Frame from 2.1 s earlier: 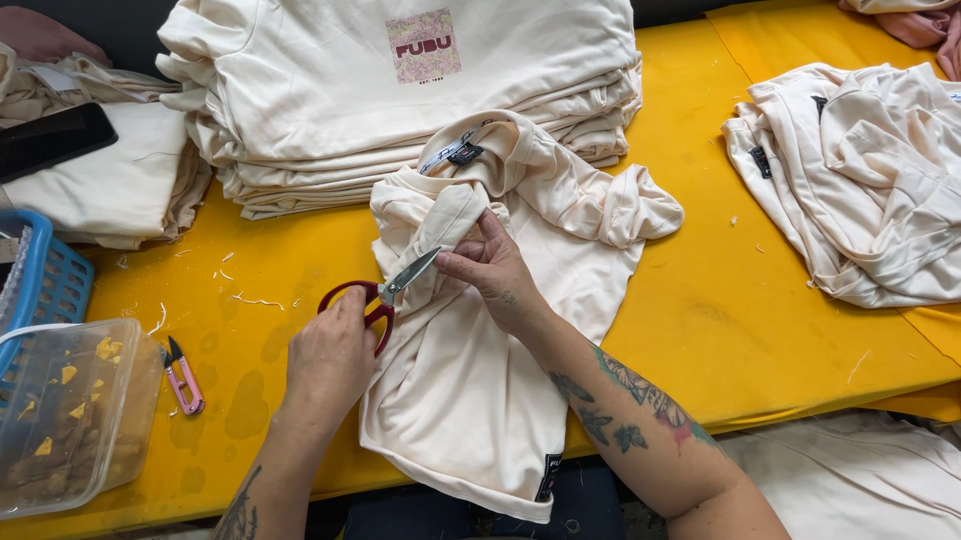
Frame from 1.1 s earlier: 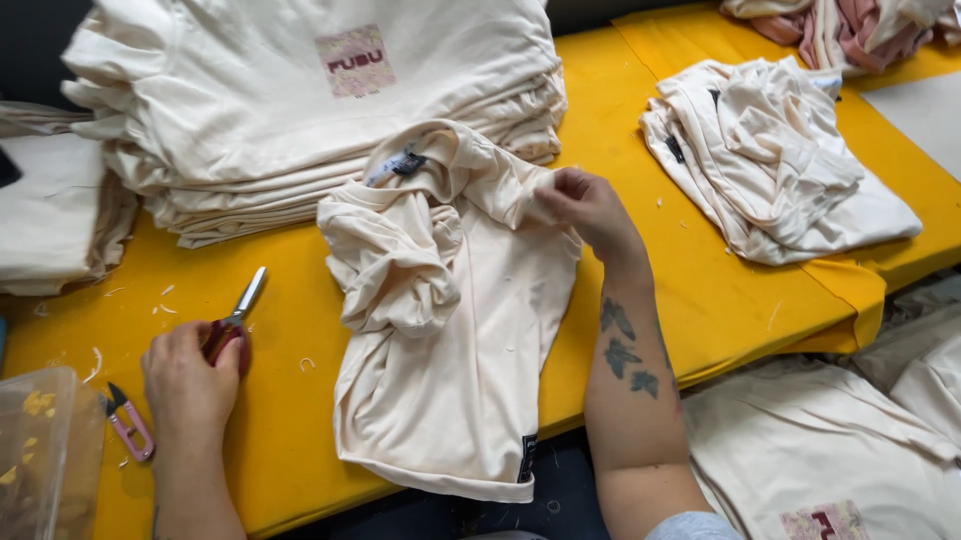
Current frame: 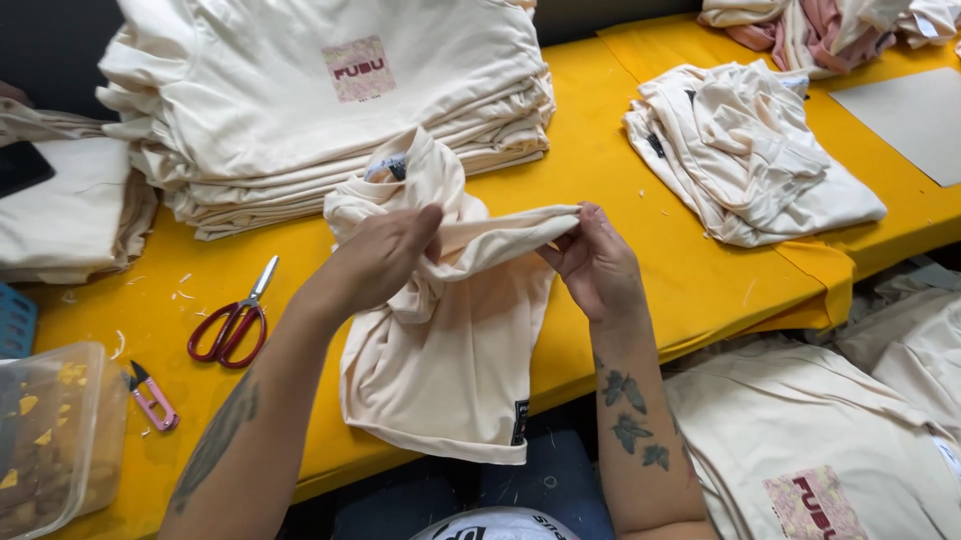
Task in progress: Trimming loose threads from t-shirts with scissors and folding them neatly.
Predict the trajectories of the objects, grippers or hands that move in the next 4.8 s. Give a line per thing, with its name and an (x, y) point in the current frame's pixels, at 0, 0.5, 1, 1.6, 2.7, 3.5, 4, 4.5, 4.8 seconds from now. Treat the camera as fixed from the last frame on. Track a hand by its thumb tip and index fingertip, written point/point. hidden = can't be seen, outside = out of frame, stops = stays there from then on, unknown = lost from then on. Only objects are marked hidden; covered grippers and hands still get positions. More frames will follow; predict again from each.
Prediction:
red-handled scissors: (242, 315) (242, 315) (242, 315) (242, 315) (371, 356) (378, 336) (380, 337) (386, 342) (386, 343)
cream t-shirt with black hem label: (443, 300) (416, 305) (426, 304) stops
left hand: (440, 205)/(430, 265) (305, 273)/(364, 303) (388, 327)/(397, 318) (411, 334)/(423, 318) (380, 406)/(379, 371) (353, 377)/(363, 317) (354, 375)/(365, 317) (363, 377)/(371, 321) (361, 377)/(372, 325)
right hand: (587, 207)/(576, 214) (455, 286)/(440, 295) (484, 248)/(476, 250) (501, 269)/(485, 262) (455, 311)/(452, 292) (454, 302)/(447, 288) (453, 309)/(448, 294) stops

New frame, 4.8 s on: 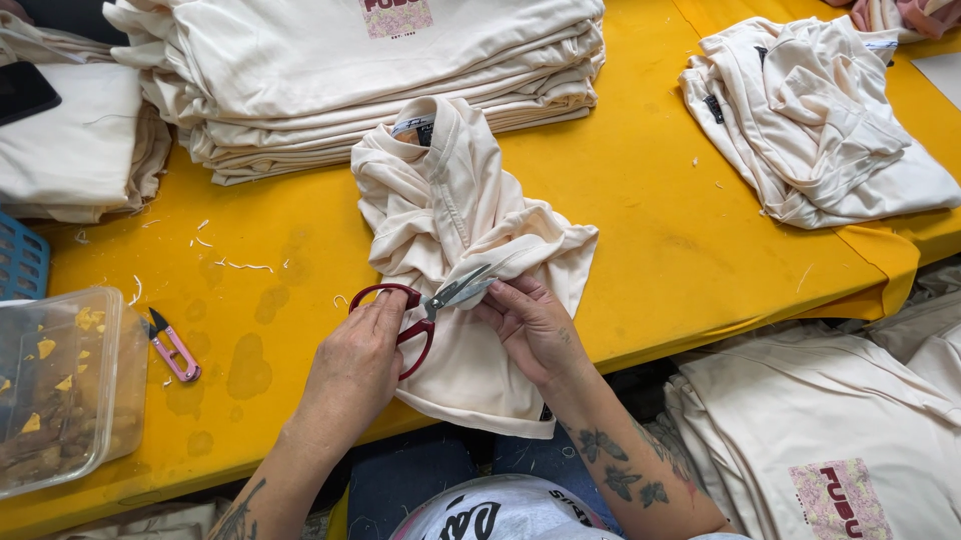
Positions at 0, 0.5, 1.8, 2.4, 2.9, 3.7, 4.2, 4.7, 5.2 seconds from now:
red-handled scissors: (420, 310) (416, 312) (420, 316) (254, 294) (229, 308) stops
cream t-shirt with black hem label: (468, 267) (467, 267) (469, 266) (474, 265) (493, 249) (489, 162) (510, 153) (465, 150) (495, 223)
left hand: (391, 343)/(404, 291) (383, 334)/(398, 292) (386, 356)/(401, 308) (261, 300)/(228, 264) (366, 147)/(389, 189) (227, 180)/(243, 168) (442, 130)/(450, 99) outside (242, 275)/(242, 279)
right hand: (492, 283)/(490, 269) (491, 281)/(490, 263) (474, 301)/(479, 278) (677, 211)/(678, 179) (630, 226)/(617, 206) (668, 171)/(674, 124) (657, 193)/(671, 195) (693, 214)/(698, 199) (690, 268)/(694, 260)

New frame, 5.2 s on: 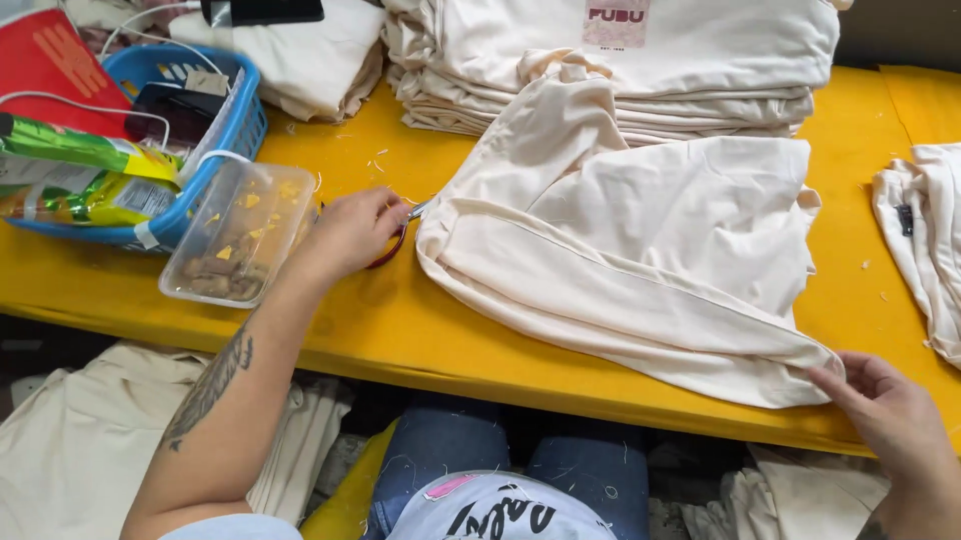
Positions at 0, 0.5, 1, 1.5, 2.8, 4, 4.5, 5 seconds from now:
red-handled scissors: (396, 228) (396, 228) (396, 228) (396, 228) (396, 228) (544, 266) (607, 280) (604, 284)
cream t-shirt with black hem label: (623, 247) (636, 245) (613, 196) (635, 188) (626, 240) (612, 229) stops
left hand: (406, 207)/(399, 211) (416, 223)/(417, 213) (398, 188)/(399, 179) (400, 167)/(397, 159) (398, 234)/(412, 206) (512, 275)/(521, 245) (570, 285)/(600, 259) (571, 291)/(600, 261)
right hand: (818, 366)/(823, 360) (913, 347)/(905, 334) (893, 297)/(870, 295) outside/(902, 292) (873, 349)/(896, 314) (673, 297)/(706, 269) stops

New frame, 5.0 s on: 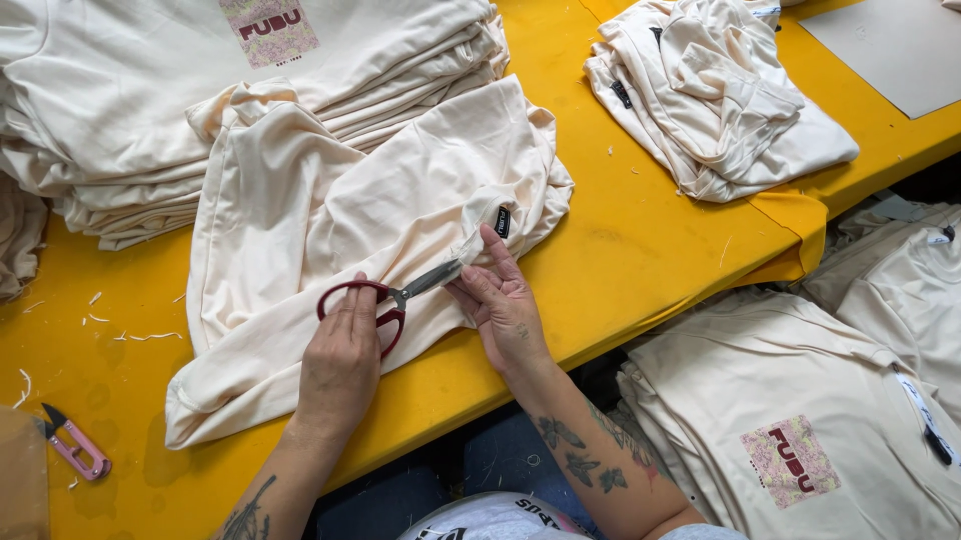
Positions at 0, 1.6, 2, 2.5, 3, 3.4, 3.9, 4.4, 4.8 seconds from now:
red-handled scissors: (390, 300) (77, 328) stops
cream t-shirt with black hem label: (360, 252) (388, 141) (368, 229) (365, 226) (370, 231) (370, 231) (370, 231) (389, 235) (394, 243)
right hand: (467, 273)/(485, 231) outside (634, 249)/(626, 239) (589, 251)/(600, 232) (473, 365)/(474, 350) (473, 375)/(476, 362) (491, 369)/(492, 347) (540, 329)/(533, 306) (561, 320)/(559, 312)

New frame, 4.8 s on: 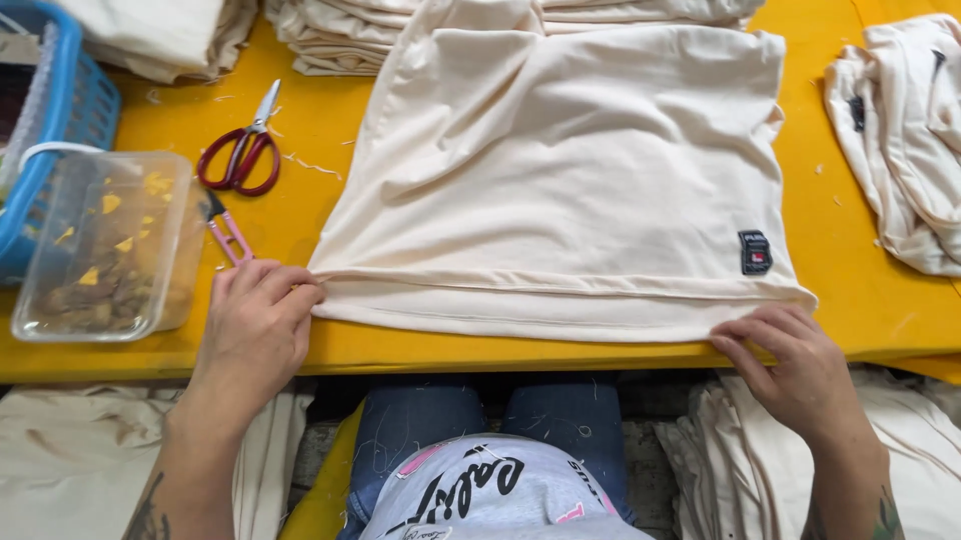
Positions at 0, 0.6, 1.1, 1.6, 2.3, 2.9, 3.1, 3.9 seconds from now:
red-handled scissors: (249, 144) (249, 144) (249, 144) (249, 144) (249, 144) (236, 155) (251, 161) (419, 140)
cream t-shirt with black hem label: (571, 187) (544, 188) (555, 181) (543, 190) (605, 138) (542, 194) (538, 193) (546, 186)
left hand: (307, 307)/(324, 300) (447, 326)/(440, 260) (435, 325)/(431, 267) (579, 379)/(586, 354) (354, 253)/(365, 234) (264, 214)/(246, 198) (264, 188)/(247, 184) (451, 182)/(446, 150)
right hand: (715, 337)/(716, 327) (710, 326)/(757, 280) (720, 296)/(728, 269) (590, 288)/(592, 280) (867, 85)/(857, 64) (629, 224)/(609, 214) (588, 221)/(581, 218) (583, 208)/(577, 213)

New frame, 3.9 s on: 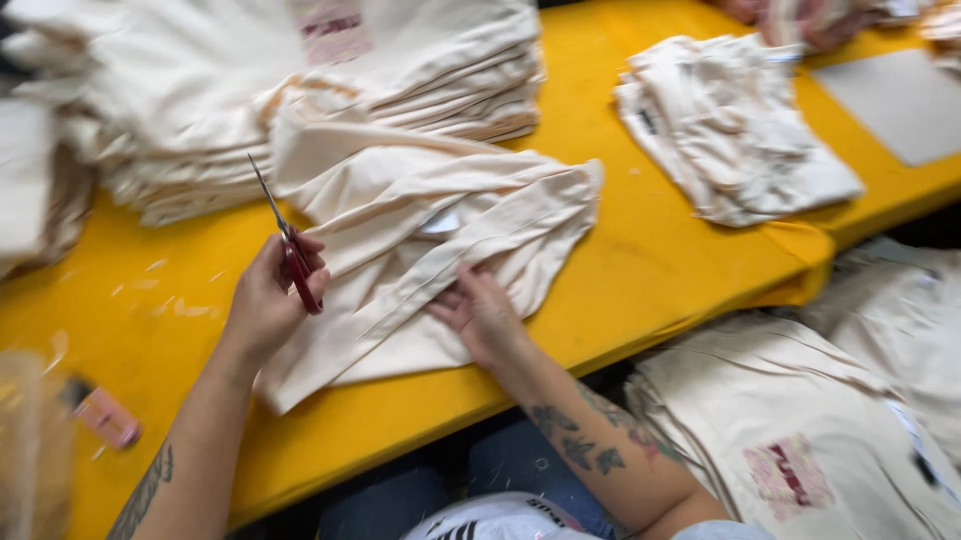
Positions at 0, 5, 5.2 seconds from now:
red-handled scissors: (290, 247) hidden (426, 274)
cream t-shirt with black hem label: (428, 247) (519, 236) (519, 236)
right hand: (456, 260)/(455, 264) (503, 428)/(489, 401) (471, 375)/(466, 349)

